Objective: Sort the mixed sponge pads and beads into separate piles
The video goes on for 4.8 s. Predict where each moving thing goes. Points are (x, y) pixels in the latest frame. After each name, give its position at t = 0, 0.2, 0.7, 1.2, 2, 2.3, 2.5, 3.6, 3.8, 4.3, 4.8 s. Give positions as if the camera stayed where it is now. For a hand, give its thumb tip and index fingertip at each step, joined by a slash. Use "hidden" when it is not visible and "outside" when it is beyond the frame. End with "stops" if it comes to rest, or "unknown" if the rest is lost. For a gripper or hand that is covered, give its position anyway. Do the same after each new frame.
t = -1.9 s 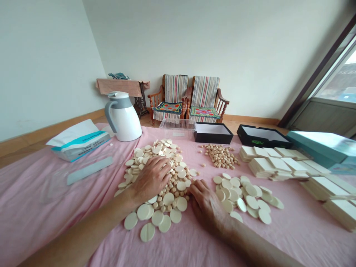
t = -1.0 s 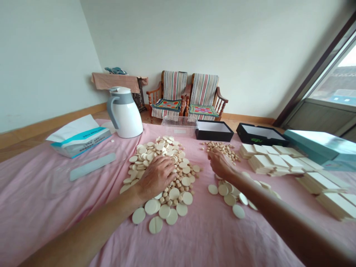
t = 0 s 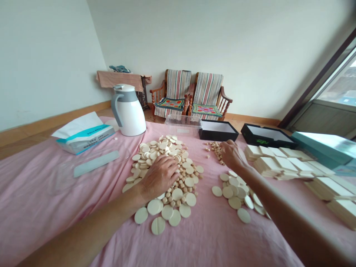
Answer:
right hand: (224, 151)/(219, 150) (210, 155)/(206, 156) (201, 146)/(196, 145) (201, 147)/(197, 148) (188, 146)/(186, 145) (208, 144)/(205, 143) (201, 145)/(196, 144) (185, 151)/(182, 151) (195, 149)/(192, 148) (188, 149)/(185, 147) (200, 148)/(197, 147)

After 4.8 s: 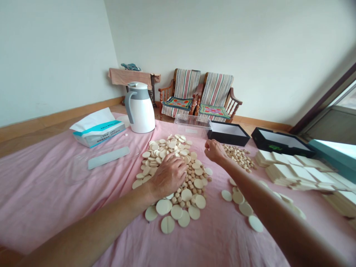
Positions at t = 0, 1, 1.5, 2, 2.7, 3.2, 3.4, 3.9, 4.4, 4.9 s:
round cream sponge pad: (209, 171) (209, 171) (209, 171) (209, 171) (209, 171) (223, 172) (251, 180) hidden hidden hidden
right hand: (209, 149)/(206, 148) (222, 152)/(218, 151) (214, 180)/(212, 180) (218, 158)/(215, 158) (218, 159)/(214, 157) (231, 174)/(225, 173) (257, 183)/(251, 183) (220, 177)/(213, 174) (217, 167)/(213, 165) (211, 167)/(208, 166)

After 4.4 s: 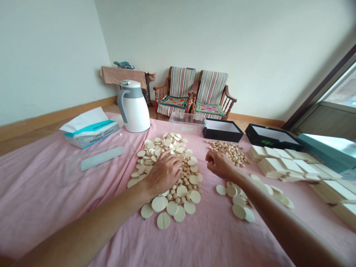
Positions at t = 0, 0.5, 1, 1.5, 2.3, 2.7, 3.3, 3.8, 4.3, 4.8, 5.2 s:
round cream sponge pad: (191, 163) (191, 163) (191, 163) (191, 163) (191, 163) (191, 163) (193, 159) (236, 180) hidden hidden hidden
left hand: (181, 168)/(183, 167) (182, 169)/(183, 168) (181, 169)/(183, 168) (181, 169)/(181, 169) (181, 169)/(182, 169) (181, 169)/(181, 170) (180, 169)/(183, 168) (179, 167)/(184, 167) (178, 162)/(184, 159) (180, 166)/(186, 163) (182, 166)/(186, 164)
right hand: (212, 163)/(208, 162) (205, 163)/(202, 162) (211, 155)/(208, 153) (194, 164)/(193, 162) (203, 150)/(195, 147) (205, 149)/(201, 148) (195, 161)/(193, 158) (228, 182)/(218, 176) (205, 213)/(189, 205) (187, 194)/(169, 184) (196, 190)/(182, 183)

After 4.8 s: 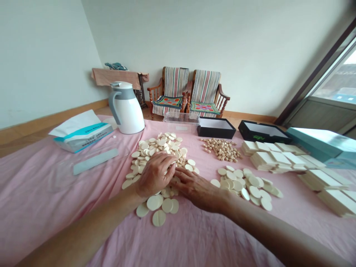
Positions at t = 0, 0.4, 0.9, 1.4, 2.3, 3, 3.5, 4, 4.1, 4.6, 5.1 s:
small wooden bead: hidden hidden hidden hidden hidden hidden (201, 189) (201, 189) (201, 189) (210, 162) hidden
left hand: (174, 164)/(179, 162) (176, 164)/(179, 162) (183, 184)/(184, 183) (183, 185)/(186, 182) (183, 184)/(188, 182) (181, 184)/(184, 183) (180, 183)/(186, 182) (180, 182)/(184, 183) stops
right hand: (181, 191)/(163, 183) (190, 187)/(176, 181) (191, 197)/(180, 197) (190, 199)/(179, 198) (191, 199)/(181, 197) (203, 173)/(199, 171) (206, 152)/(202, 152) (208, 157)/(205, 155) (208, 162)/(206, 161) (211, 167)/(207, 165) (202, 176)/(195, 173)

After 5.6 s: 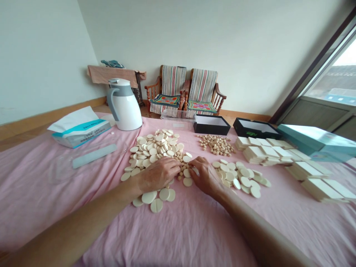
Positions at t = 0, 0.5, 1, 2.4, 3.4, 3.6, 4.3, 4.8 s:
round cream sponge pad: hidden hidden (190, 166) (190, 166) (196, 164) (215, 164) hidden hidden
round cream sponge pad: hidden hidden hidden hidden (191, 164) (191, 164) (190, 164) (211, 165)
right hand: (191, 169)/(188, 169) (191, 168)/(190, 169) (208, 156)/(206, 156) (195, 158)/(190, 155) (199, 165)/(196, 162) (217, 165)/(212, 162) (194, 168)/(190, 163) (214, 169)/(206, 165)

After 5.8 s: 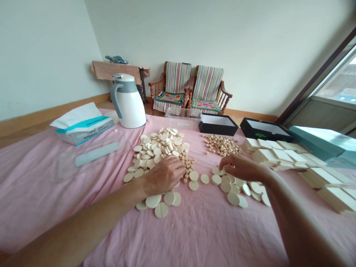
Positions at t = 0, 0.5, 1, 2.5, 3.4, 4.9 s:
round cream sponge pad: (205, 179) (211, 176) (217, 174) hidden hidden hidden
left hand: (183, 175)/(184, 177) (183, 175)/(182, 178) (183, 175)/(184, 177) (183, 175)/(184, 176) (184, 175)/(185, 176) (177, 163)/(177, 166)
right hand: (227, 166)/(221, 170) (193, 178)/(194, 174) (218, 178)/(213, 175) (214, 179)/(209, 177) (212, 150)/(206, 149) (207, 158)/(202, 157)

